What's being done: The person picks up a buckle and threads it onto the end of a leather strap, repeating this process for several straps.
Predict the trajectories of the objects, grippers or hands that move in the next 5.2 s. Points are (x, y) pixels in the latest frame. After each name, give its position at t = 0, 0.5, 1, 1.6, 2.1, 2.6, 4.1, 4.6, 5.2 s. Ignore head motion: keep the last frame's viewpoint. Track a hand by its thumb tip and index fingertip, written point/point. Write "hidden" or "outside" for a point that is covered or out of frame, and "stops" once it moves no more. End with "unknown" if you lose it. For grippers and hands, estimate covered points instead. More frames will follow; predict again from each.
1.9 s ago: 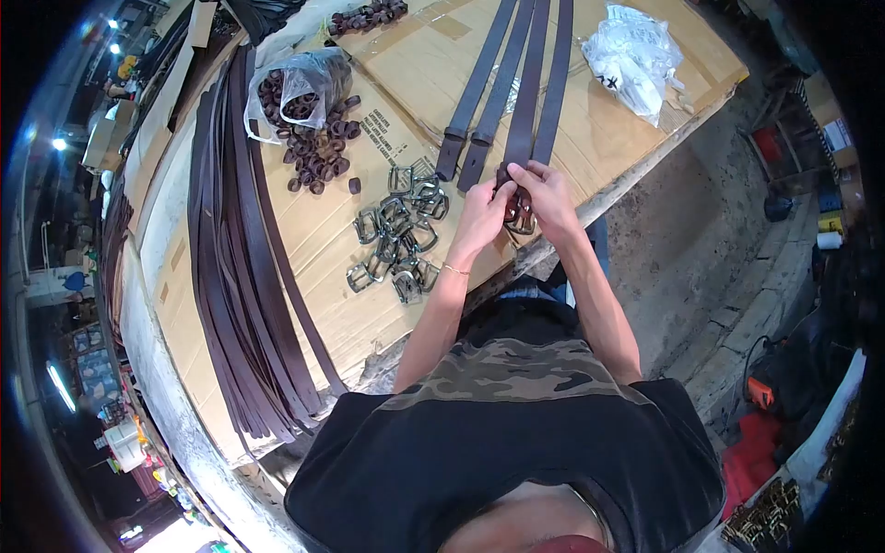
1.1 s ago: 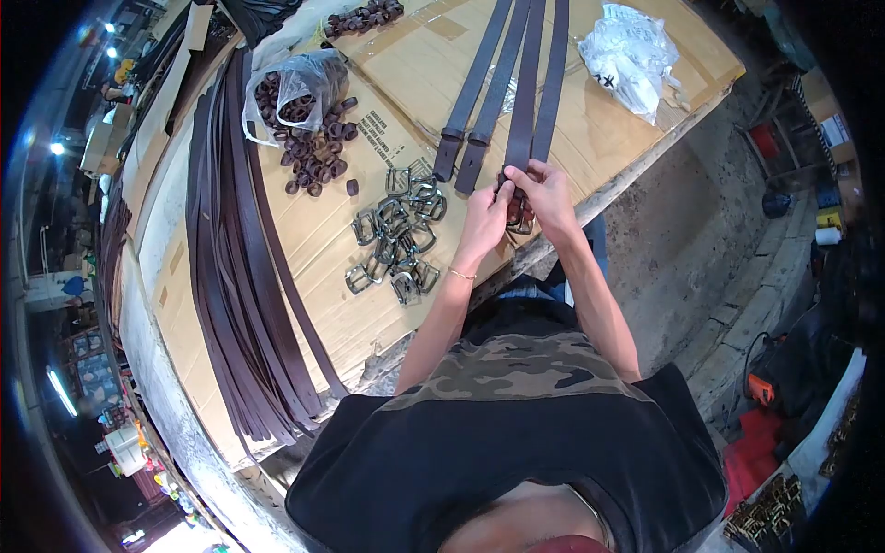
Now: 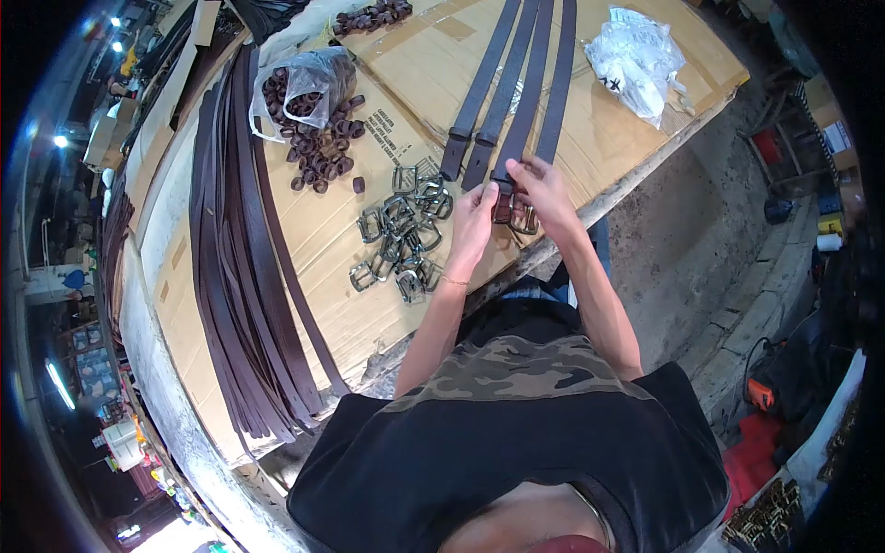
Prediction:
dark brown leather strap with keeper loop: (509, 80) (509, 80) (509, 80) (509, 80) (509, 80) (509, 80) (499, 70) (487, 71) (484, 73)
metal belt buckle: hidden hidden hidden hidden hidden hidden (442, 213) (441, 213) (474, 207)
left hand: (494, 182)/(510, 195) (502, 189)/(512, 191) (505, 195)/(514, 195) (491, 213)/(472, 221) (412, 227)/(403, 229) (428, 204)/(427, 199) (433, 204)/(437, 200) (431, 185)/(441, 195) (468, 168)/(484, 166)
right hand: (508, 165)/(508, 167) (515, 182)/(511, 192) (514, 175)/(507, 188) (563, 187)/(570, 176) (526, 189)/(524, 182) (456, 188)/(461, 182) (475, 136)/(503, 135) (484, 120)/(499, 124) (481, 136)/(493, 140)

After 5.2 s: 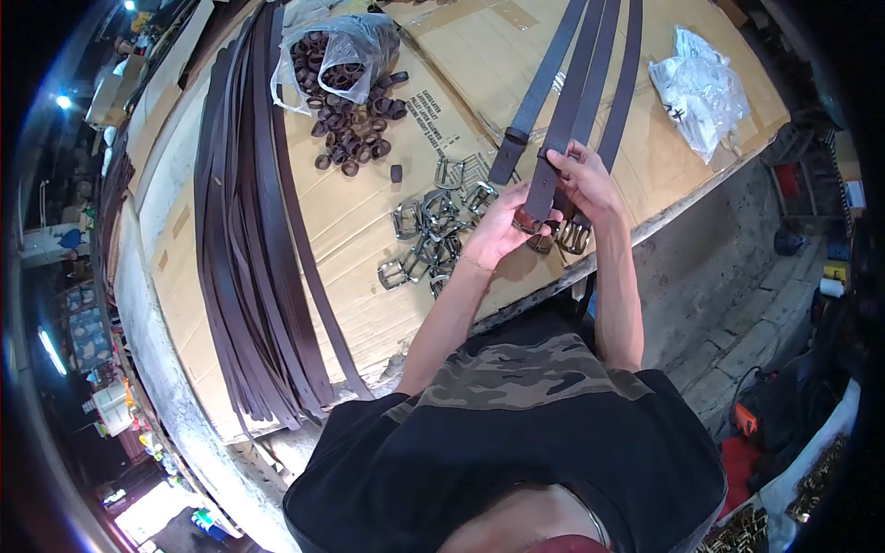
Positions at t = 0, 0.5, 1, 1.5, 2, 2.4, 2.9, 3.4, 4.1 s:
dark brown leather strap with keeper loop: (573, 86) (583, 90) (581, 98) (574, 105) (576, 100) stops
metal belt buckle: (531, 224) (538, 217) (534, 225) (538, 225) (538, 225) (539, 224) (535, 211) (529, 200) (535, 201)
left hand: (531, 182)/(547, 181) (535, 179)/(554, 184) (527, 172)/(551, 188) (543, 199)/(552, 185) (530, 194)/(545, 196) (534, 206)/(541, 197) (529, 199)/(531, 182) (529, 201)/(525, 183) (533, 192)/(526, 186)
right hand: (550, 150)/(561, 155) (548, 148)/(561, 151) (544, 155)/(563, 158) (550, 160)/(548, 164) (547, 175)/(552, 184) (546, 177)/(550, 183) (548, 181)/(545, 181) stops

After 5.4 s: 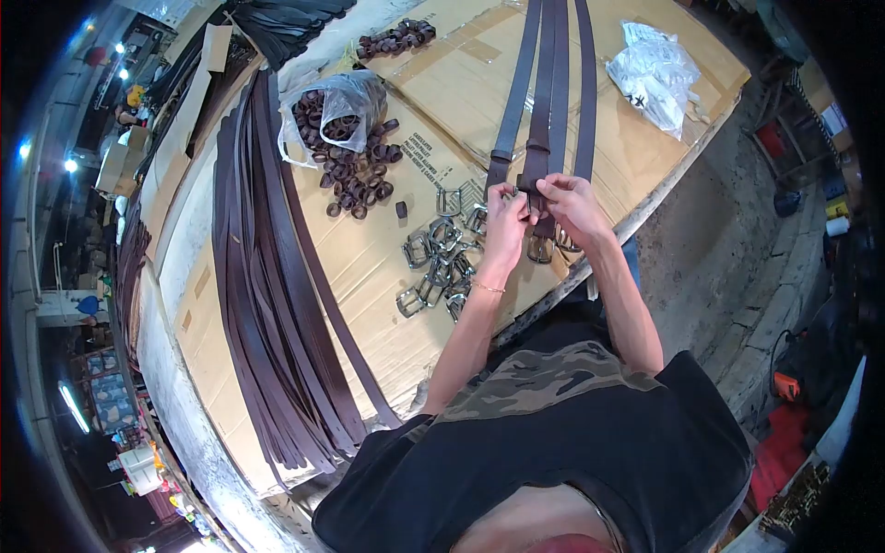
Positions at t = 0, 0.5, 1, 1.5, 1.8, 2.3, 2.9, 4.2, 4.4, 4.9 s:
left hand: (522, 194)/(513, 185) (527, 193)/(537, 199) (541, 191)/(548, 198) (550, 212)/(553, 213) (546, 222)/(546, 220) (540, 216)/(540, 224) (538, 191)/(542, 191) (545, 213)/(550, 208) (537, 196)/(546, 202) (534, 183)/(542, 204)
right hand: (540, 182)/(541, 189) (543, 178)/(545, 188) (548, 170)/(551, 176) (550, 171)/(551, 175) (542, 177)/(534, 191) (532, 182)/(532, 192) (536, 173)/(537, 193) (543, 169)/(534, 172) (536, 171)/(535, 181) (544, 181)/(543, 195)

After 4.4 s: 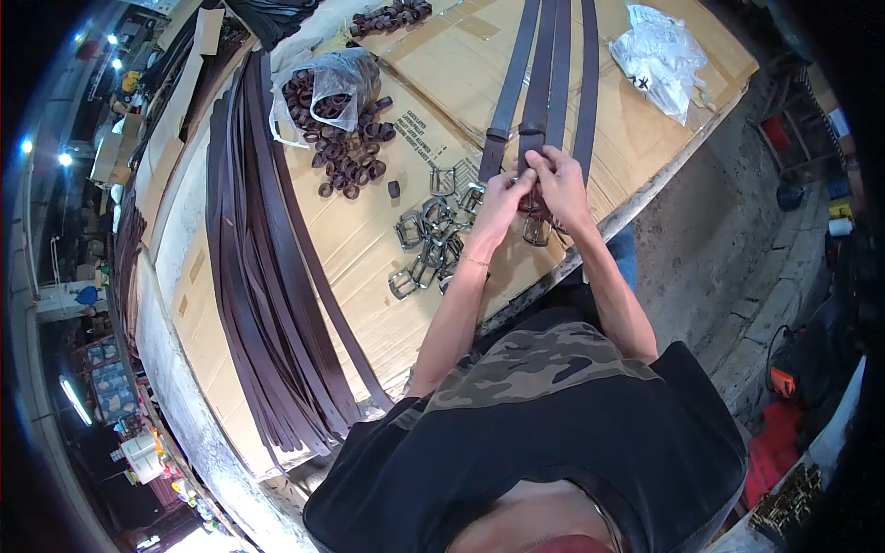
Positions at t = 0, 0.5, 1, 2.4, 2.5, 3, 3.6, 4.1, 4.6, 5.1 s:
left hand: (533, 177)/(543, 183) (530, 163)/(538, 185) (550, 182)/(552, 191) (534, 174)/(542, 191) (534, 175)/(544, 189) (527, 173)/(542, 181) (551, 186)/(554, 178) (540, 168)/(547, 181) (522, 169)/(539, 179) (533, 168)/(545, 172)
right hand: (533, 150)/(532, 161) (541, 161)/(540, 175) (545, 150)/(544, 175) (539, 156)/(528, 168) (542, 155)/(528, 167) (535, 157)/(524, 173) (544, 146)/(529, 165) (539, 155)/(536, 173) stops

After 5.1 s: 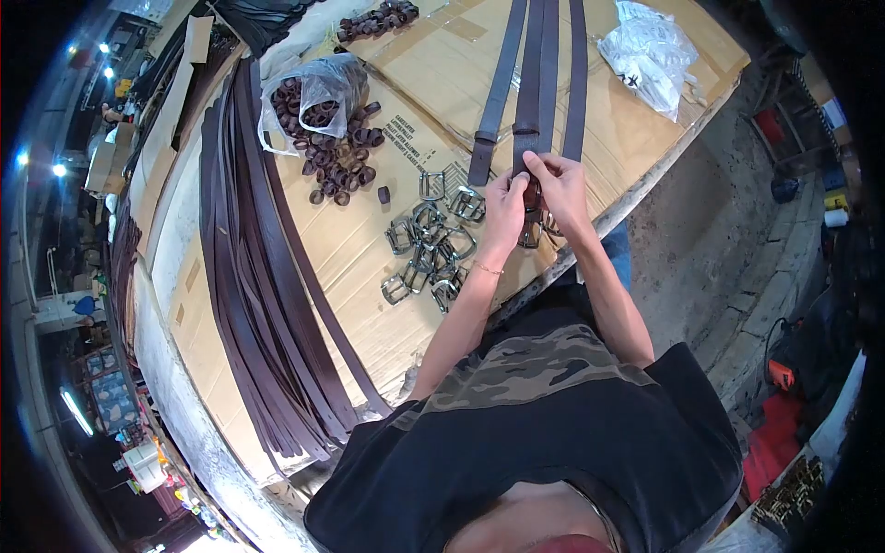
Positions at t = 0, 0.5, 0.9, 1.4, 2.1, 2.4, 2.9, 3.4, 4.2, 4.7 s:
left hand: (521, 171)/(534, 175) (524, 174)/(535, 183) (524, 179)/(534, 188) (527, 186)/(532, 189) (522, 187)/(526, 193) (514, 183)/(519, 187) (516, 195)/(529, 197) (517, 179)/(526, 187) (505, 172)/(522, 187) (505, 173)/(517, 192)
right hand: (529, 154)/(527, 172) (541, 123)/(527, 141) (529, 155)/(523, 169) (523, 162)/(521, 174) (521, 166)/(522, 180) (518, 166)/(512, 178) (523, 153)/(516, 165) (526, 156)/(521, 170) (523, 163)/(520, 178) (517, 171)/(517, 166)

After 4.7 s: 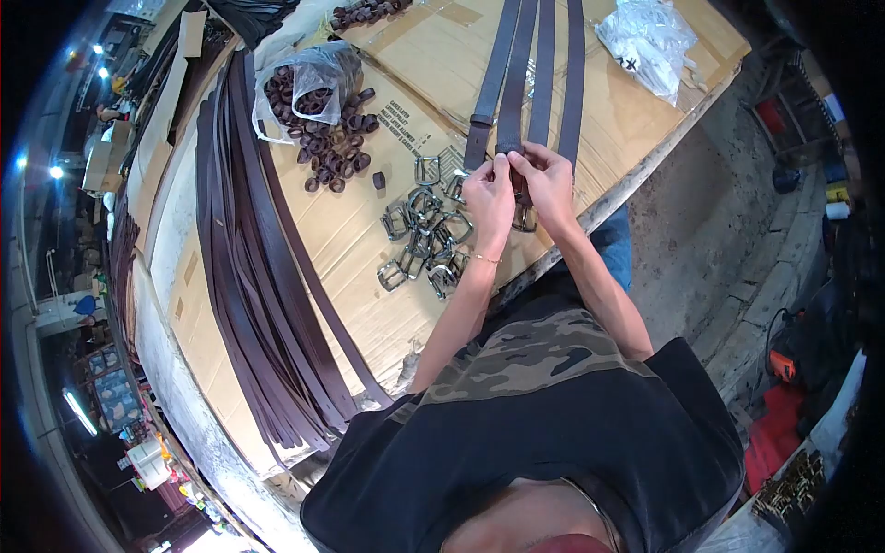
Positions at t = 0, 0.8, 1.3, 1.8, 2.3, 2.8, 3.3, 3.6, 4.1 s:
metal belt buckle: (512, 180) (511, 186) (503, 192) (507, 207) stops
metal belt buckle: hidden hidden hidden hidden (433, 164) (447, 178) (475, 178) (491, 177) (465, 165)
left hand: (501, 155)/(514, 174) (507, 155)/(520, 174) (511, 178)/(495, 195) (436, 169)/(418, 168) (428, 160)/(437, 157) (446, 167)/(453, 164) (483, 182)/(494, 179) (488, 179)/(509, 177) (465, 159)/(479, 162)
right hand: (513, 153)/(513, 148) (525, 93)/(517, 103) (545, 11)/(552, 6) (486, 136)/(504, 128) (451, 156)/(452, 141) (466, 169)/(443, 158) (486, 196)/(477, 189) (487, 167)/(493, 170) (484, 135)/(483, 133)

